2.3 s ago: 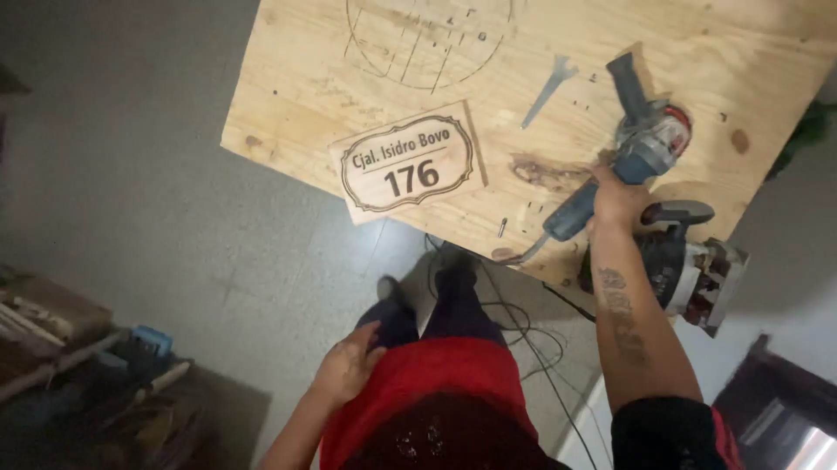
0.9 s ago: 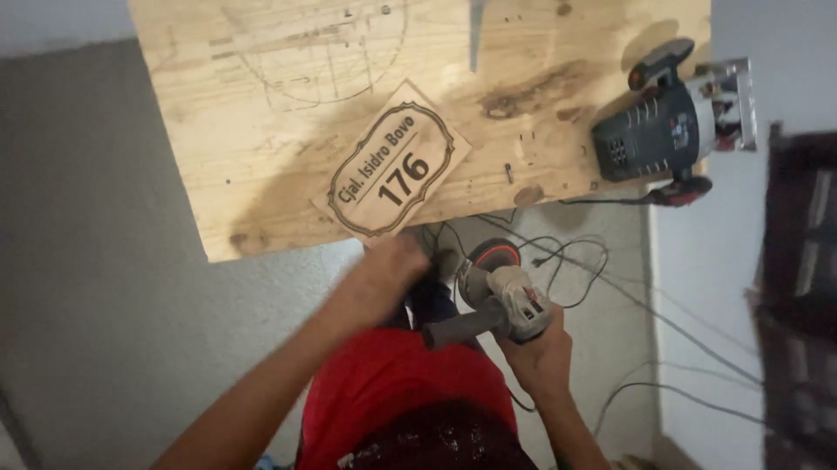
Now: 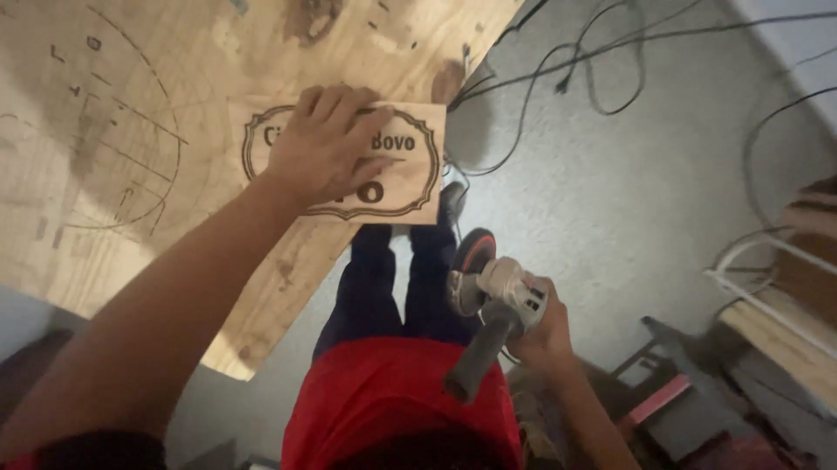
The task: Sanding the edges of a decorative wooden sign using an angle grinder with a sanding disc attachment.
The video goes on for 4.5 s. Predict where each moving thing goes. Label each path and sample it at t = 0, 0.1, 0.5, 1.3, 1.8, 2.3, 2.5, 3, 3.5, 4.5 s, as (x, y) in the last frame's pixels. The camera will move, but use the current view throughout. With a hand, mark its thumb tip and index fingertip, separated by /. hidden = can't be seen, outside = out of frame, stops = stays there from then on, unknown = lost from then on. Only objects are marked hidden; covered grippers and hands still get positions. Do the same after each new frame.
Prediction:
angle grinder with sanding disc: (504, 295) (492, 287) (471, 279) (468, 269) (467, 284) (477, 220) (476, 254) (470, 293) (469, 278) (465, 276)
engraved wooden address sign: (340, 162) (340, 161) (344, 157) (350, 153) (351, 153) (349, 156) (350, 154) (356, 150) stops
right hand: (493, 321)/(524, 283) (486, 316)/(514, 273) (470, 307)/(493, 266) (475, 299)/(495, 253) (475, 314)/(498, 267) (485, 255)/(512, 207) (483, 280)/(511, 245) (484, 322)/(503, 275) (480, 304)/(500, 258) (475, 305)/(492, 260)

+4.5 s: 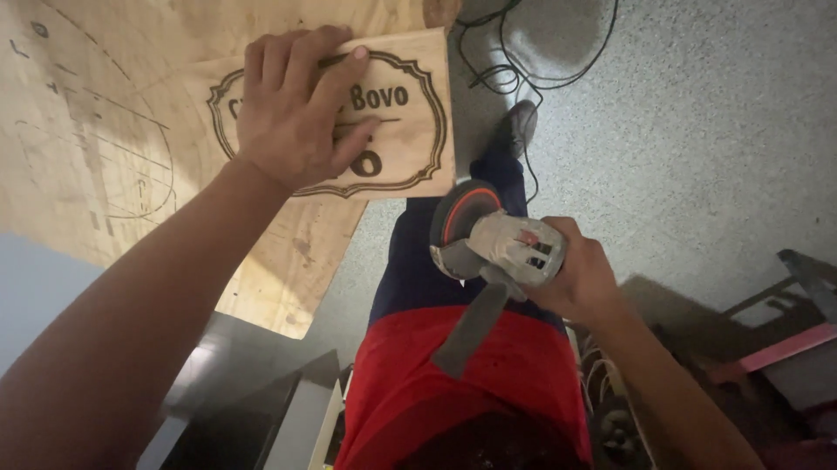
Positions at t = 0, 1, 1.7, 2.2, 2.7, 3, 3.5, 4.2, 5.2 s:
angle grinder with sanding disc: (505, 248) (494, 270) (487, 281) (493, 241) (489, 279) (488, 254) (480, 258) (436, 309) (434, 280)
engraved wooden address sign: (328, 117) (314, 129) (309, 126) (312, 127) (310, 125) (313, 127) (311, 127) (307, 130) (305, 203)
left hand: (378, 118)/(359, 60) (375, 117)/(351, 61) (370, 116)/(342, 60) (373, 115)/(344, 60) (372, 116)/(341, 57) (375, 118)/(342, 60) (372, 118)/(341, 61) (360, 113)/(341, 60) (281, 177)/(286, 127)
right hand: (515, 285)/(541, 227) (506, 314)/(548, 258) (485, 316)/(526, 284) (497, 283)/(551, 236) (485, 312)/(533, 285) (465, 289)/(540, 255) (479, 300)/(526, 274) (436, 344)/(474, 324) (436, 329)/(480, 268)

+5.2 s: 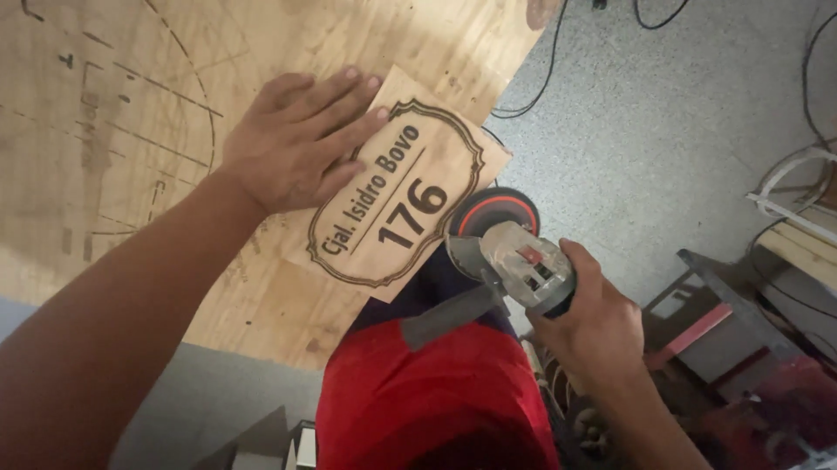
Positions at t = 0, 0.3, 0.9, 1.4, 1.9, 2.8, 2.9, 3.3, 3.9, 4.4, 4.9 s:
angle grinder with sanding disc: (519, 262) (535, 236) (532, 221) (534, 227) (535, 229) (530, 251) (539, 235) (537, 238) (535, 217) (539, 245) (528, 198)
right hand: (532, 309)/(565, 245) (549, 285)/(586, 219) (547, 270)/(574, 210) (554, 269)/(567, 235) (545, 253)/(571, 230) (547, 294)/(566, 238) (553, 271)/(572, 236) (559, 267)/(565, 241) (550, 250)/(572, 208) (547, 282)/(585, 221) (548, 245)/(572, 172)

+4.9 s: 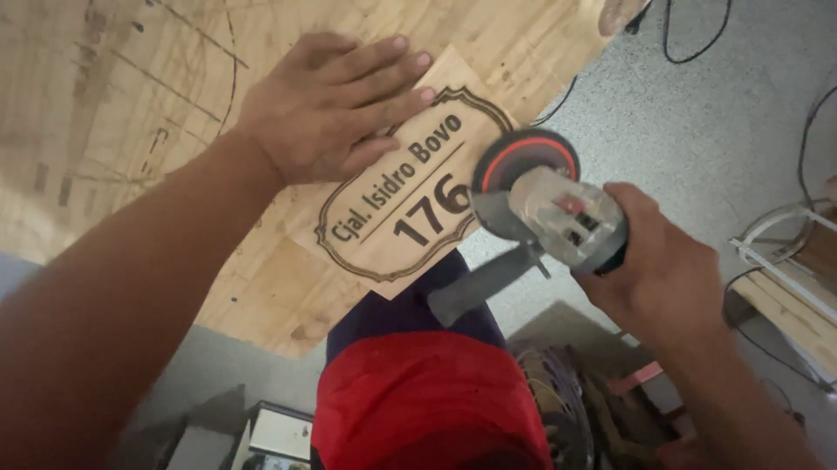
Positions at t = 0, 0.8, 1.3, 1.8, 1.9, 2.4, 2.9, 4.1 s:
angle grinder with sanding disc: (557, 213) (560, 270) (533, 268) (535, 245) (528, 259) (540, 251) (550, 252) (527, 272)
right hand: (571, 265)/(608, 193) (574, 324)/(605, 251) (535, 302)/(578, 251) (540, 278)/(562, 260) (540, 306)/(566, 250) (556, 291)/(570, 262) (564, 296)/(603, 232) (548, 329)/(557, 277)

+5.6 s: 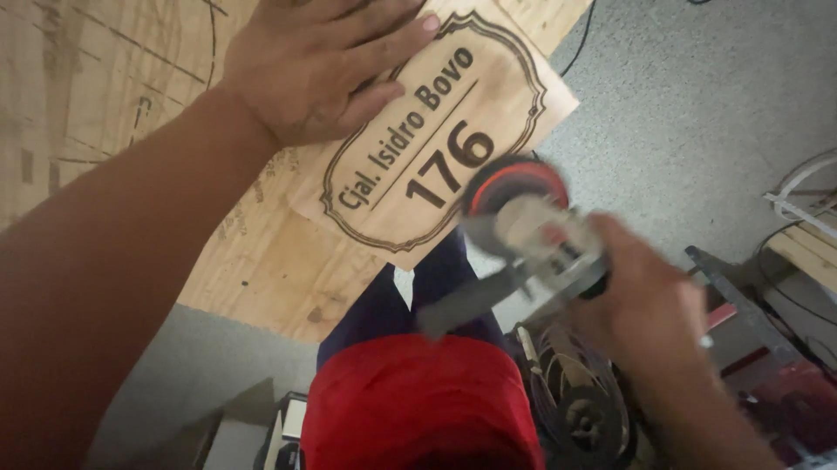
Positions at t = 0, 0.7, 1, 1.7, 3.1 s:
angle grinder with sanding disc: (541, 238) (564, 217) (550, 227) (577, 213) (478, 322)
right hand: (550, 300)/(573, 242) (563, 257)/(607, 211) (567, 282)/(589, 233) (594, 259)/(638, 183) (529, 366)/(521, 293)

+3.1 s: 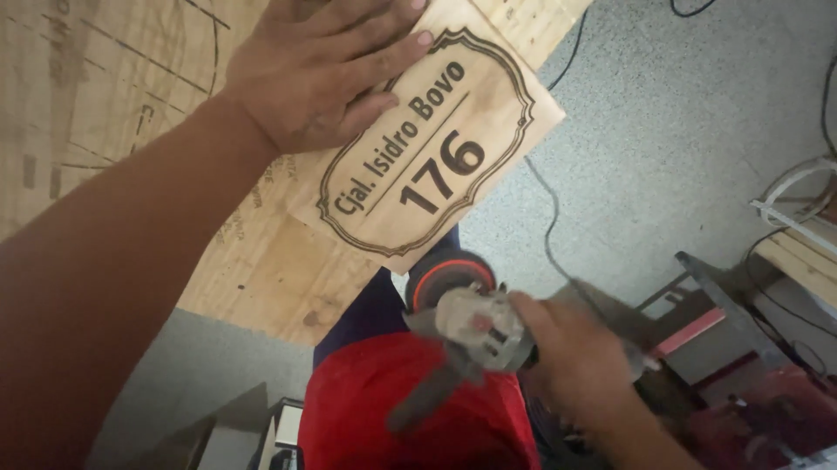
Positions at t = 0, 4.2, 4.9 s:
angle grinder with sanding disc: (475, 324) (510, 277) (510, 276)
right hand: (523, 367)/(516, 296) (525, 322)/(555, 248) (534, 332)/(552, 266)

